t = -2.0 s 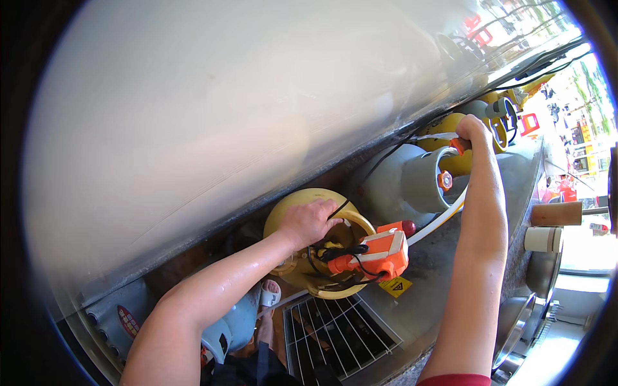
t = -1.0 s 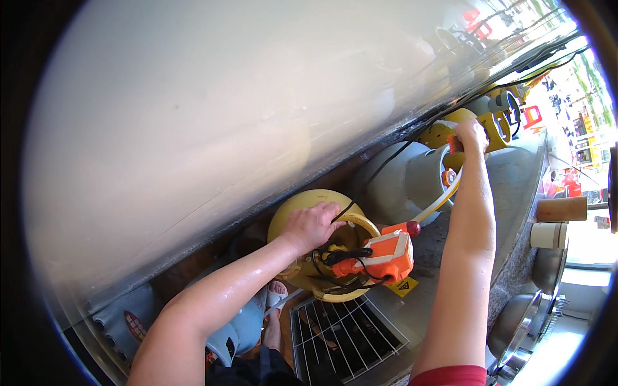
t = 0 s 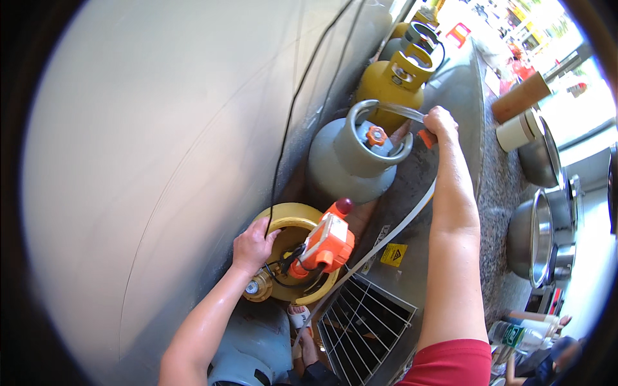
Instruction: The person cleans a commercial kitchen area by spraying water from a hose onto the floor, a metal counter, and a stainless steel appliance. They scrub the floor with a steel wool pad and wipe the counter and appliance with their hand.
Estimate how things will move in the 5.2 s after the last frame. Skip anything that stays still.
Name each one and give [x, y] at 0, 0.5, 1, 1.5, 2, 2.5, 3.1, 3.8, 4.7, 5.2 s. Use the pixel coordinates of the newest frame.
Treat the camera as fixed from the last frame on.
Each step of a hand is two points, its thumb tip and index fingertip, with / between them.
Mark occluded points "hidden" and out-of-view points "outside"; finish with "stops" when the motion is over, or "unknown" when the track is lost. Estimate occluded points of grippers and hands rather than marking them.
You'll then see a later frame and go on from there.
translucent hose with yellow stripe: [398, 230] [361, 246] [350, 246] [344, 255] [349, 251] [336, 260] [322, 272] [336, 256] [343, 250] [352, 247]
orange scrubbing sponge: [427, 138] [400, 183] [383, 206] [377, 211] [391, 200] [365, 223] [343, 243] [371, 210] [385, 205] [370, 218]
left hand: [278, 231]/[269, 221] [272, 229]/[265, 223] [267, 228]/[261, 222] [266, 227]/[260, 222] [266, 227]/[259, 223] [263, 226]/[257, 223] [264, 226]/[256, 223] [264, 227]/[258, 223] [265, 227]/[257, 224] [269, 229]/[261, 224]
right hand: [429, 118]/[432, 117] [409, 173]/[412, 173] [401, 199]/[397, 201] [395, 204]/[390, 206] [409, 192]/[405, 194] [378, 217]/[377, 217] [358, 242]/[354, 242] [390, 204]/[386, 207] [403, 196]/[400, 199] [385, 208]/[383, 210]

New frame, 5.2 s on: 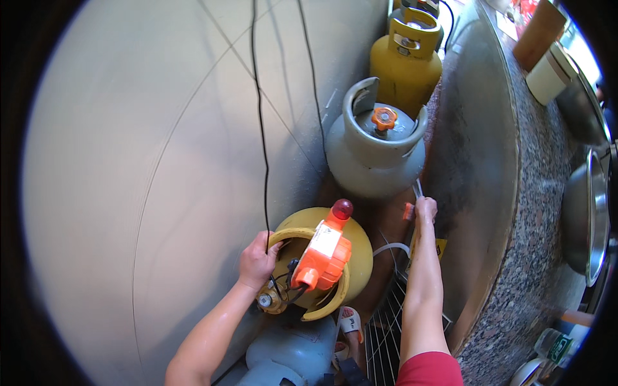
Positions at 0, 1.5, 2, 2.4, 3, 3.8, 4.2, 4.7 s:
translucent hose with yellow stripe: [391, 246] [396, 156] [423, 227] [391, 265] [369, 285] [364, 326] [359, 337] [362, 347]
orange scrubbing sponge: [408, 211] [384, 98] [449, 171] [407, 256] [351, 314] [360, 380] outside [396, 366]
left hand: [280, 242]/[272, 237] [295, 241]/[284, 232] [286, 240]/[278, 232] [285, 236]/[276, 230] [256, 262]/[244, 244] [296, 381]/[296, 378] [368, 385]/[368, 380] outside
right hand: [423, 197]/[422, 199] [391, 72]/[400, 80] [463, 158]/[460, 161] [421, 247]/[422, 249] [363, 309]/[362, 309] [362, 376]/[360, 378] [382, 385]/outside [393, 361]/[391, 362]

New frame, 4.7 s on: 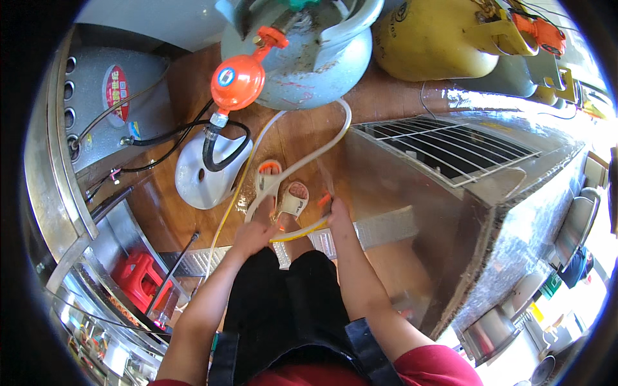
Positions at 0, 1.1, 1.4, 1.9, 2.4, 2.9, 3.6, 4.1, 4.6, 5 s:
translucent hose with yellow stripe: [338, 138] [284, 181] [282, 185] [285, 182] [283, 219] [296, 201] [295, 192] [295, 180] [299, 167] [298, 165]
orange scrubbing sponge: [325, 203] [406, 205] [398, 194] [380, 204] [458, 203] [411, 323] [419, 250] [377, 191] [363, 196] [363, 135]
left hand: [277, 227]/[265, 235] [320, 315]/[331, 304] [321, 308]/[329, 297] [311, 302]/[317, 292] [311, 335]/[323, 326] [322, 327]/[331, 319] [322, 321]/[327, 314] [311, 306]/[315, 298] [305, 297]/[309, 291] [306, 292]/[309, 284]
right hand: [329, 193]/[325, 193] [393, 221]/[395, 200] [389, 211]/[387, 194] [374, 216]/[370, 203] [447, 226]/[440, 200] [404, 331]/[402, 315] [404, 261]/[401, 246] [372, 210]/[368, 197] [358, 200]/[355, 186] [357, 149]/[352, 135]

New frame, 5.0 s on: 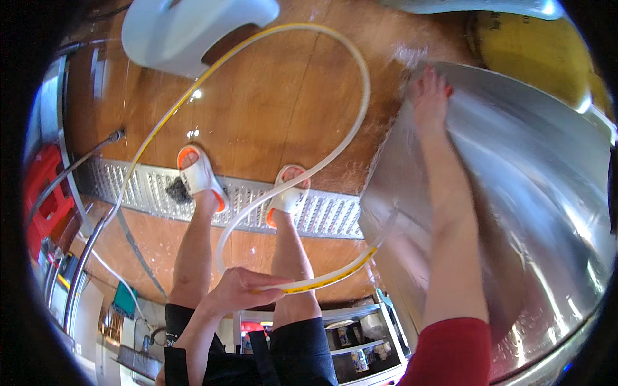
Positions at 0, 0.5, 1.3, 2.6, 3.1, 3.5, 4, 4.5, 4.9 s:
translucent hose with yellow stripe: [359, 59] [361, 57] [525, 163] [324, 54] [302, 43] [297, 45] [290, 41] [298, 39] [298, 23]
orange scrubbing sponge: [436, 87] [486, 125] [578, 265] [300, 235] [262, 302] [241, 221] [212, 203] [243, 192] [239, 282]
left hand: [277, 296]/[286, 281] [290, 325]/[298, 311] outside [313, 288]/[313, 276] [223, 221]/[227, 213] [211, 206]/[212, 196] [224, 248]/[226, 244] [214, 212]/[213, 204] [202, 58]/[190, 28]
right hand: [418, 99]/[419, 79] [363, 247]/[361, 232] [548, 291]/[563, 262] [328, 220]/[315, 222] [245, 278]/[252, 278] [225, 192]/[232, 198] [189, 172]/[197, 179] [222, 154]/[237, 160] [241, 229]/[242, 237]

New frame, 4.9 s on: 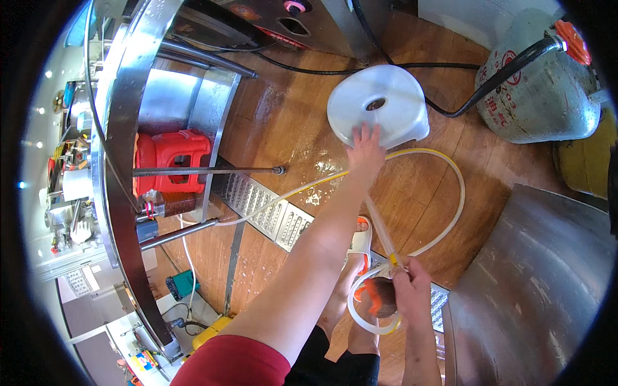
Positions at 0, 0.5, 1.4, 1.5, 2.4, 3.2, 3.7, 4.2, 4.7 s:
translucent hose with yellow stripe: [456, 169] [461, 161] [475, 164] [476, 163] [492, 127] [488, 162] [474, 157] [474, 162] [463, 160]
orange scrubbing sponge: [380, 296] [386, 228] [371, 273] [368, 271] [357, 225] [402, 263] [394, 254] [395, 250] [388, 248]
white plastic stool: [378, 107] [378, 107] [378, 107] [378, 107] [378, 107] [378, 107] [376, 119] [338, 141] [321, 147]
left hand: [378, 153]/[374, 127] [371, 180]/[374, 148] [287, 14]/[280, 13] [284, 12]/[284, 14] [286, 17]/[287, 18] [363, 158]/[361, 160] [364, 139]/[338, 125] [335, 160]/[308, 169] [337, 192]/[316, 185]
right hand: [398, 265]/[394, 271] [408, 192]/[410, 208] [385, 244]/[384, 252] [381, 243]/[381, 250] [376, 195]/[375, 202] [412, 229]/[411, 233] [409, 223]/[407, 230] [407, 225]/[406, 227] [386, 225]/[388, 227]

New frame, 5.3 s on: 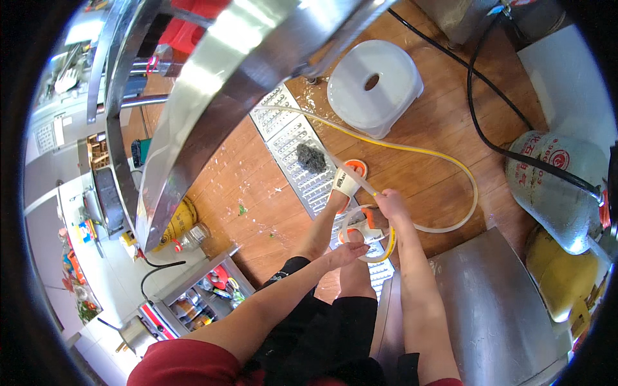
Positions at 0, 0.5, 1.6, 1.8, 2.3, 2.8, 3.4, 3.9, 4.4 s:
translucent hose with yellow stripe: [468, 174] [470, 179] [469, 179] [472, 184] [478, 206] [478, 216] [482, 206] [475, 211] [465, 213]
orange scrubbing sponge: [377, 218] [359, 234] [363, 233] [344, 246] [391, 252] [428, 240] [404, 194] [432, 228] [396, 232]
steel wool pad: [311, 158] [311, 158] [350, 169] [357, 174] [347, 202] [375, 228] [356, 176] [393, 208] [399, 210]
left hand: [368, 251]/[366, 249] [309, 193]/[298, 179] [351, 180]/[344, 159] [351, 180]/[350, 163] [349, 204]/[348, 185] [382, 229]/[383, 208] [382, 185]/[375, 152] [406, 209]/[401, 185] [412, 213]/[412, 190]
right hand: [376, 195]/[378, 201] [371, 215]/[369, 217] [375, 220]/[372, 222] [358, 228]/[355, 231] [406, 253]/[402, 249] [436, 249]/[434, 241] [418, 203]/[416, 195] [441, 239]/[436, 230] [399, 240]/[401, 235]

